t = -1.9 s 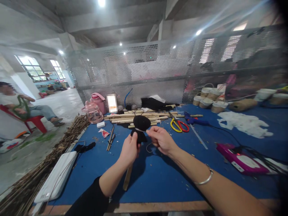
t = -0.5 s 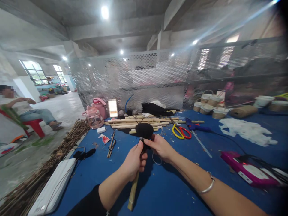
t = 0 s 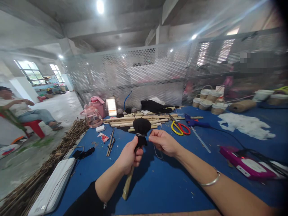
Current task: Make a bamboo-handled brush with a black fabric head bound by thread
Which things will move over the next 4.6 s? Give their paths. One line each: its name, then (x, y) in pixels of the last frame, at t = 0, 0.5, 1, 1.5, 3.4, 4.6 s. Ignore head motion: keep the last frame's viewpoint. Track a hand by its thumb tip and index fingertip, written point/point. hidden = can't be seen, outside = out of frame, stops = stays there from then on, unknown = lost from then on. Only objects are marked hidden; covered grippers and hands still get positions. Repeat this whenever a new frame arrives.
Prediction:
thin grey thread: (155, 149) (146, 141) (145, 138) (148, 138) (145, 137) (143, 138)
left hand: (138, 134)/(141, 148) (140, 141)/(138, 153) (143, 140)/(144, 145) (144, 140)/(139, 149) (138, 137)/(138, 147) (141, 141)/(141, 142)
right hand: (148, 137)/(153, 139) (145, 141)/(147, 143) (145, 138)/(145, 139) (148, 138)/(152, 140) (145, 138)/(154, 145) (143, 138)/(147, 145)

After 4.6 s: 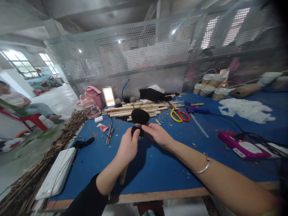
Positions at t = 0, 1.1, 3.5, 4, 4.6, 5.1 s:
bamboo brush with black fabric head: (137, 130) (140, 135) (109, 127) (117, 124) (131, 121) (133, 119)
thin grey thread: (141, 126) (144, 128) hidden hidden (155, 146) (155, 160)
left hand: (139, 129)/(139, 130) (137, 128)/(140, 139) (106, 120)/(111, 123) unknown

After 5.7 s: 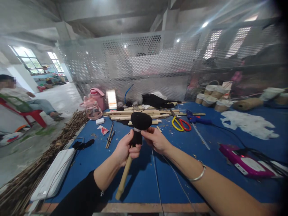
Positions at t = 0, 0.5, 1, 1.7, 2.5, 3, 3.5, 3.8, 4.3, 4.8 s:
bamboo brush with black fabric head: (137, 138) (140, 138) (136, 134) (138, 141) (137, 138) (138, 140) (135, 134) (132, 133) (140, 143) (139, 134)
thin grey thread: (154, 161) (155, 162) (158, 161) (155, 164) (157, 164) (156, 165) (158, 166) (157, 164) (160, 169) (157, 167)
left hand: (134, 128)/(139, 141) (136, 130)/(141, 139) (131, 128)/(135, 140) (140, 141)/(143, 145) (133, 131)/(136, 141) (131, 130)/(137, 137) (137, 136)/(136, 131) (132, 132)/(133, 134) (138, 137)/(140, 151) (142, 133)/(141, 138)
right hand: (140, 132)/(146, 136) (140, 131)/(144, 134) (147, 129)/(148, 136) (144, 135)/(145, 137) (142, 134)/(145, 137) (141, 136)/(143, 138) (140, 134)/(140, 138) (142, 133)/(145, 138) (147, 140)/(144, 139) (142, 134)/(144, 136)

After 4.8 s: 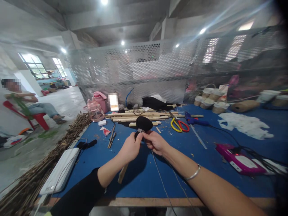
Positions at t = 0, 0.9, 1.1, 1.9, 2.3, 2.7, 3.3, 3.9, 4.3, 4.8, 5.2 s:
bamboo brush with black fabric head: (139, 134) (140, 140) (139, 138) (139, 135) (139, 135) (138, 138) (137, 135) (136, 134) (138, 138) (141, 138) (136, 134)
thin grey thread: (156, 164) (156, 164) (157, 163) (157, 160) (158, 159) (157, 162) (161, 159) (160, 159) (157, 162) (158, 166) (159, 160)
left hand: (142, 133)/(141, 138) (139, 135)/(140, 144) (136, 135)/(139, 139) (138, 134)/(139, 140) (137, 132)/(139, 138) (135, 133)/(136, 134) (135, 140)/(136, 130) (139, 137)/(139, 133) (139, 139)/(137, 135) (138, 145)/(136, 133) (134, 140)/(131, 128)

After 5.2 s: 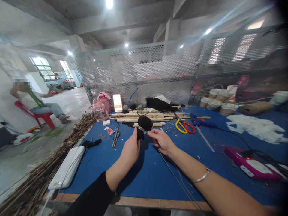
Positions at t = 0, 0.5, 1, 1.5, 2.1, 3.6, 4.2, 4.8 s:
bamboo brush with black fabric head: (141, 134) (146, 138) (143, 134) (141, 133) (145, 136) (146, 135) (146, 136) (141, 131)
left hand: (138, 140)/(136, 128) (146, 139)/(150, 146) (146, 135)/(144, 130) (141, 137)/(143, 131) (147, 137)/(148, 142) (150, 138)/(151, 137) (147, 144)/(144, 131) (143, 134)/(143, 133)

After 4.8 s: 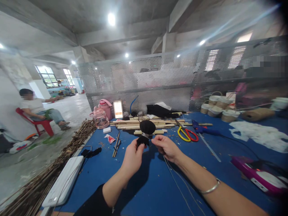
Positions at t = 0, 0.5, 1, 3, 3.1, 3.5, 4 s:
bamboo brush with black fabric head: (143, 140) (149, 147) (149, 146) (143, 143) (144, 145) (146, 143) (146, 147)
thin grey thread: (169, 168) (167, 175) (166, 174) (171, 174) (170, 174) (170, 175) (169, 180)
left hand: (144, 143)/(145, 142) (148, 148)/(153, 153) (151, 153)/(148, 139) (144, 142)/(144, 147) (145, 143)/(144, 148) (146, 139)/(145, 149) (146, 138)/(150, 143)

